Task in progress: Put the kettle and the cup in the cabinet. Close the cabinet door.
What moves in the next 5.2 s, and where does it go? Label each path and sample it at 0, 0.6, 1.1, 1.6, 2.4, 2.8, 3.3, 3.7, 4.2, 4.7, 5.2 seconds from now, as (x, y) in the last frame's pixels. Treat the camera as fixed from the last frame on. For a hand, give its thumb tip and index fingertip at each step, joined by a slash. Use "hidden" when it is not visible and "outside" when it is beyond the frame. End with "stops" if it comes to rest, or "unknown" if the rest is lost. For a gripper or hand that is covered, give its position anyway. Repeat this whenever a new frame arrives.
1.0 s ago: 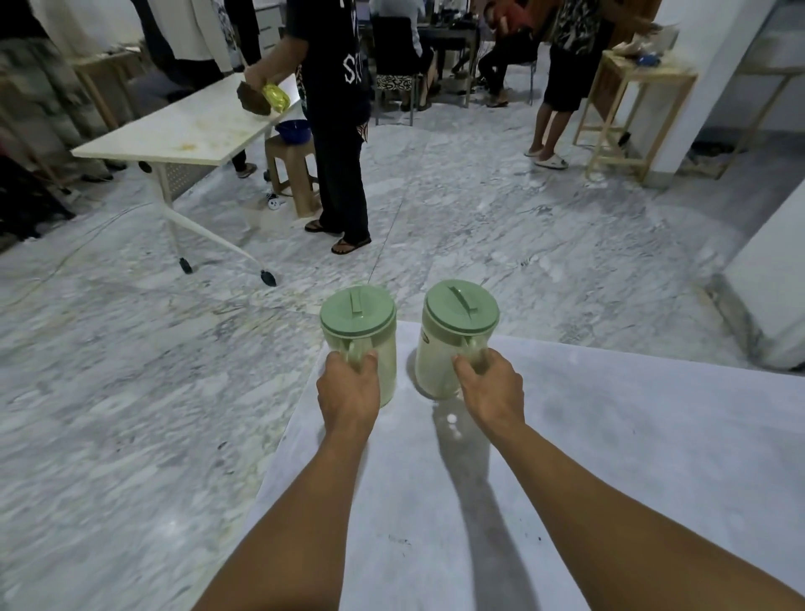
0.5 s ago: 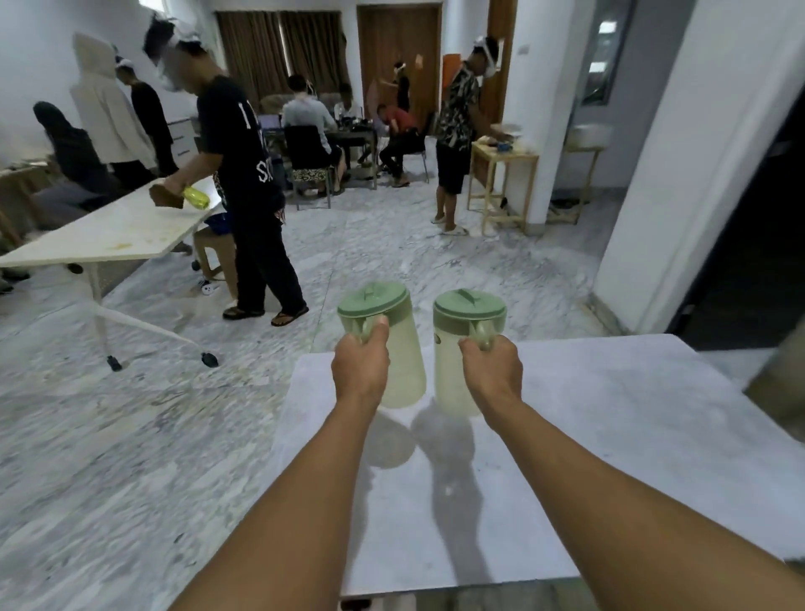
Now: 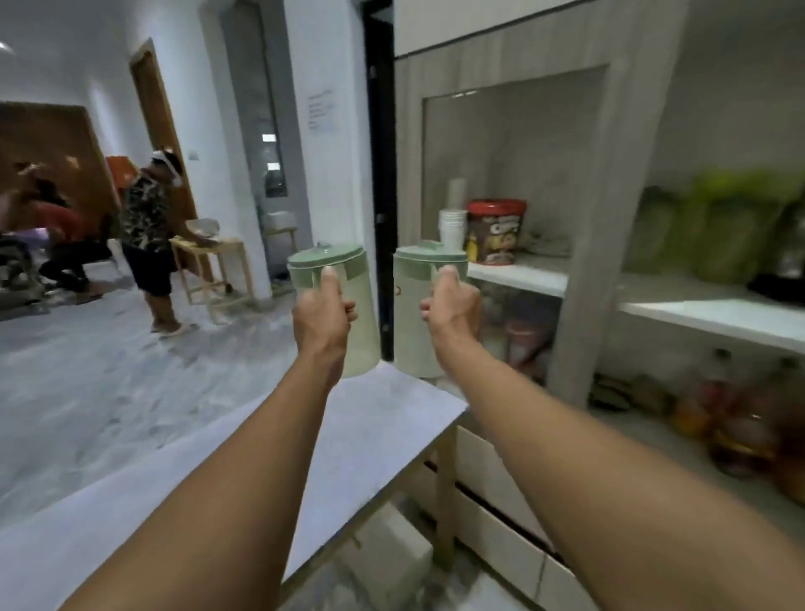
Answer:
green lidded plastic pitcher: (337, 309) outside outside outside outside stops
green lidded plastic pitcher with sticker: (426, 309) outside outside outside stops
left hand: (325, 270)/(348, 290) outside outside outside outside/(766, 221) outside outside outside unknown
right hand: (449, 264)/(424, 294) outside outside outside outside outside outside unknown

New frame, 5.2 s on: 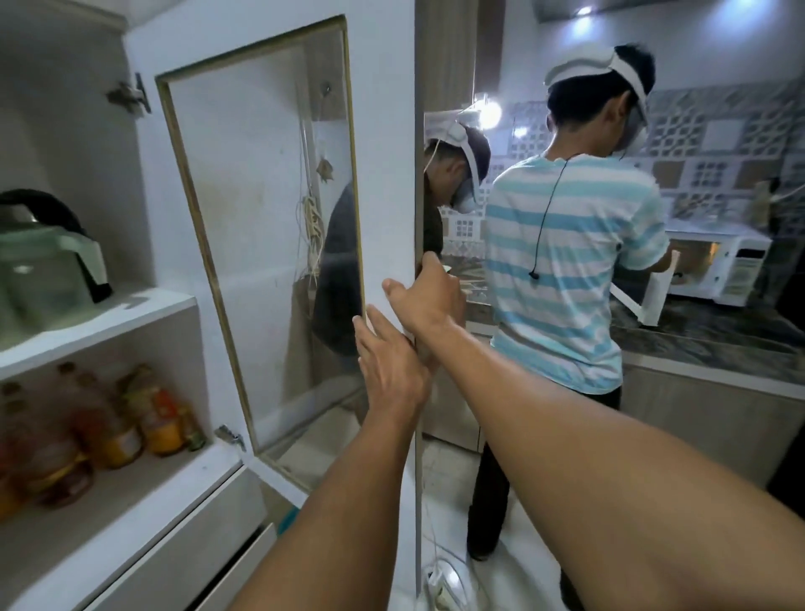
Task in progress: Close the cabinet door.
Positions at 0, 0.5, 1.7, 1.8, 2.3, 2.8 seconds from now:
wood-framed glass cabinet door: (283, 271) (199, 306) (5, 284) outside outside outside
left hand: (436, 343)/(368, 304) (138, 372)/(127, 354) outside outside outside outside
right hand: (382, 277)/(407, 272) (41, 316)/(110, 296) outside outside outside outside

